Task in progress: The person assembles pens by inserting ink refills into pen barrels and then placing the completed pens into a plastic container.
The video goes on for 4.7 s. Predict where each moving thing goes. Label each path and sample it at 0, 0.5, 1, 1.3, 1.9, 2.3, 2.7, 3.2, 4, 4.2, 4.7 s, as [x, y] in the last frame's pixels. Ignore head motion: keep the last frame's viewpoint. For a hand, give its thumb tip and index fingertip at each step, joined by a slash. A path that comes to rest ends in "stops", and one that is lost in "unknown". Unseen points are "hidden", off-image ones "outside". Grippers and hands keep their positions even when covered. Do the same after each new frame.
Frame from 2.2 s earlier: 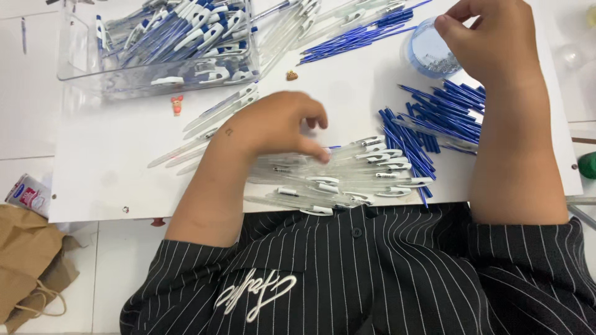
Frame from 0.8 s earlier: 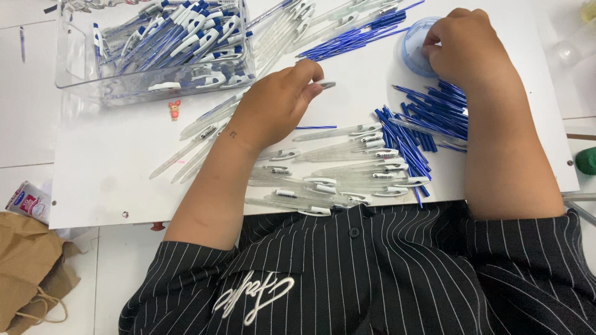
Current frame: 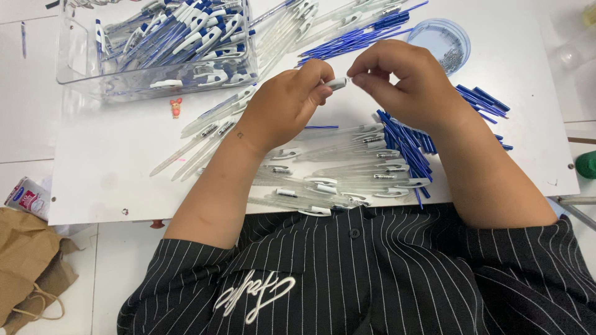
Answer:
clear pen barrel with white clip: [332, 85] [319, 66] [301, 47] [312, 59] [297, 62] [304, 49] [310, 54] [310, 53] [326, 73] stops
thin blue ink refill: hidden hidden hidden [341, 82] [334, 96] [328, 106] [327, 106] [320, 106] [416, 28] [401, 44] [354, 59]
left hand: [324, 90]/[325, 86] [318, 70]/[314, 66] [297, 54]/[294, 52] [308, 65]/[304, 63] [296, 51]/[297, 49] [300, 56]/[299, 53] [306, 62]/[303, 60] [305, 62]/[304, 58] [321, 77]/[323, 73] stops
right hand: [357, 77]/[352, 75] [361, 49]/[358, 37] [352, 72]/[348, 51] [357, 66]/[357, 72] [346, 82]/[345, 84] [331, 102]/[330, 101] [330, 103]/[326, 97] [324, 103]/[321, 106] [379, 45]/[372, 44] [362, 60]/[354, 58] [345, 95]/[351, 80]

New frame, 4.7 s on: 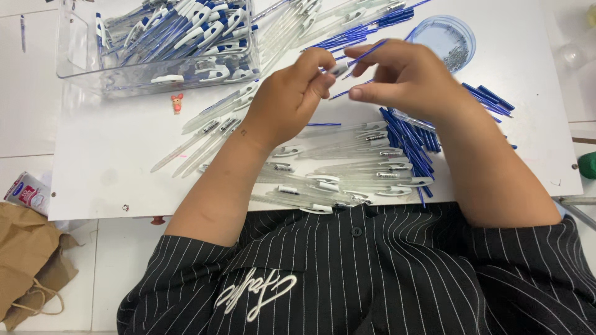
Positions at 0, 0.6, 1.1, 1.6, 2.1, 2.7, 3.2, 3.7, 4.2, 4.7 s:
clear pen barrel with white clip: [333, 71] [329, 67] [338, 79] [338, 76] [341, 82] [346, 108] [346, 111] [316, 75] [326, 67] [330, 74]
short dark blue pen plunger: hidden hidden [379, 70] [379, 57] [361, 81] [371, 106] [365, 112] [355, 59] [370, 47] [371, 59]
left hand: [329, 77]/[329, 72] [324, 71]/[321, 67] [334, 82]/[332, 81] [333, 81]/[333, 77] [335, 86]/[338, 80] [345, 116]/[348, 106] [355, 120]/[338, 117] [332, 83]/[329, 71] [326, 74]/[302, 94] [329, 83]/[311, 100]
right hand: [350, 94]/[355, 78] [363, 92]/[365, 93] [382, 40]/[384, 44] [384, 41]/[376, 54] [358, 67]/[364, 69] [351, 66]/[349, 89] [353, 54]/[335, 97] [358, 68]/[364, 66] [385, 35]/[379, 51] [379, 48]/[372, 63]

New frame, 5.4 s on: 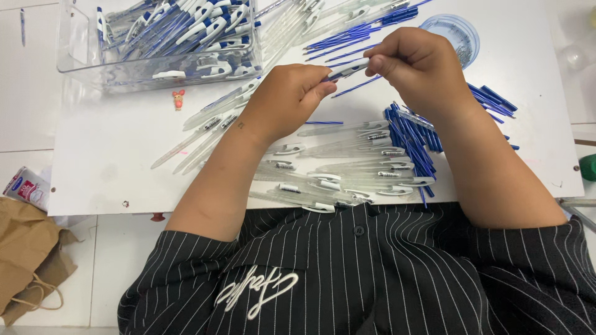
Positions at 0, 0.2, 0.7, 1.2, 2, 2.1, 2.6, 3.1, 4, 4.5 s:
clear pen barrel with white clip: [333, 74] [327, 55] hidden hidden hidden hidden hidden hidden hidden hidden
clear pen barrel with white clip: [346, 128] [346, 128] [346, 128] [346, 128] [342, 66] [342, 65] [343, 72] [347, 67] [341, 58] [329, 44]
left hand: [332, 84]/[315, 100] [322, 69]/[325, 46] [189, 12]/outside [344, 124]/[337, 105] [318, 81]/[319, 84] [319, 80]/[320, 84] [319, 83]/[317, 85] [319, 81]/[325, 80] [318, 72]/[323, 73] [310, 65]/[313, 64]
right hand: [374, 61]/[369, 59] [381, 42]/[375, 52] [418, 22]/outside [433, 54]/[438, 61] [428, 51]/[427, 54] [429, 48]/[429, 52] [425, 50]/[429, 48] [394, 48]/[390, 47] [369, 87]/[361, 81] [399, 47]/[379, 47]

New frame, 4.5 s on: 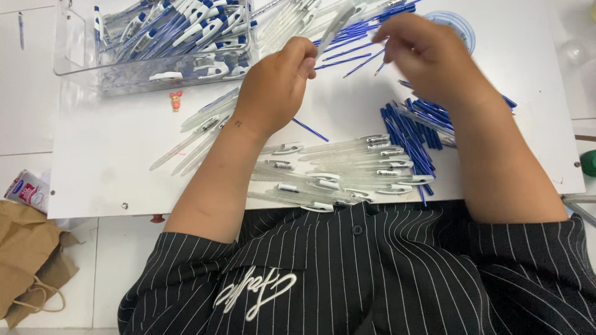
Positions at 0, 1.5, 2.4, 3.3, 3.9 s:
clear pen barrel with white clip: [325, 40] [339, 54] [337, 49] [340, 62] [342, 57]
short dark blue pen plunger: hidden [386, 112] [378, 44] [384, 52] [387, 42]
left hand: [307, 62]/[310, 61] [316, 73]/[317, 73] [311, 66]/[321, 62] [310, 72]/[322, 72] [314, 67]/[323, 70]
right hand: [397, 42]/[376, 43] [386, 113]/[398, 111] [399, 48]/[389, 51] [388, 51]/[382, 46] [397, 38]/[394, 41]

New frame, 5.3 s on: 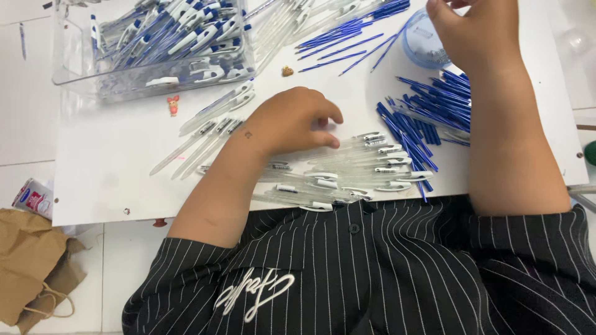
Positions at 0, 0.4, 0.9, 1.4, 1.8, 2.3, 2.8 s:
clear pen barrel with white clip: [346, 141] [339, 123] [335, 75] [335, 73] [337, 76] [312, 35] [302, 38]
thin blue ink refill: [298, 128] [298, 128] [298, 128] [298, 128] [298, 128] [296, 123] [335, 75]
left hand: [339, 146]/[340, 126] [320, 122]/[321, 133] [314, 90]/[318, 89] [312, 85]/[313, 85] [317, 85]/[318, 87] [296, 56]/[299, 52] [284, 57]/[286, 53]
right hand: [438, 1]/outside [437, 19]/[438, 21] [407, 23]/[403, 23] [382, 53]/[379, 52] [374, 54]/[378, 45] [320, 129]/[311, 115] [371, 62]/[364, 70]

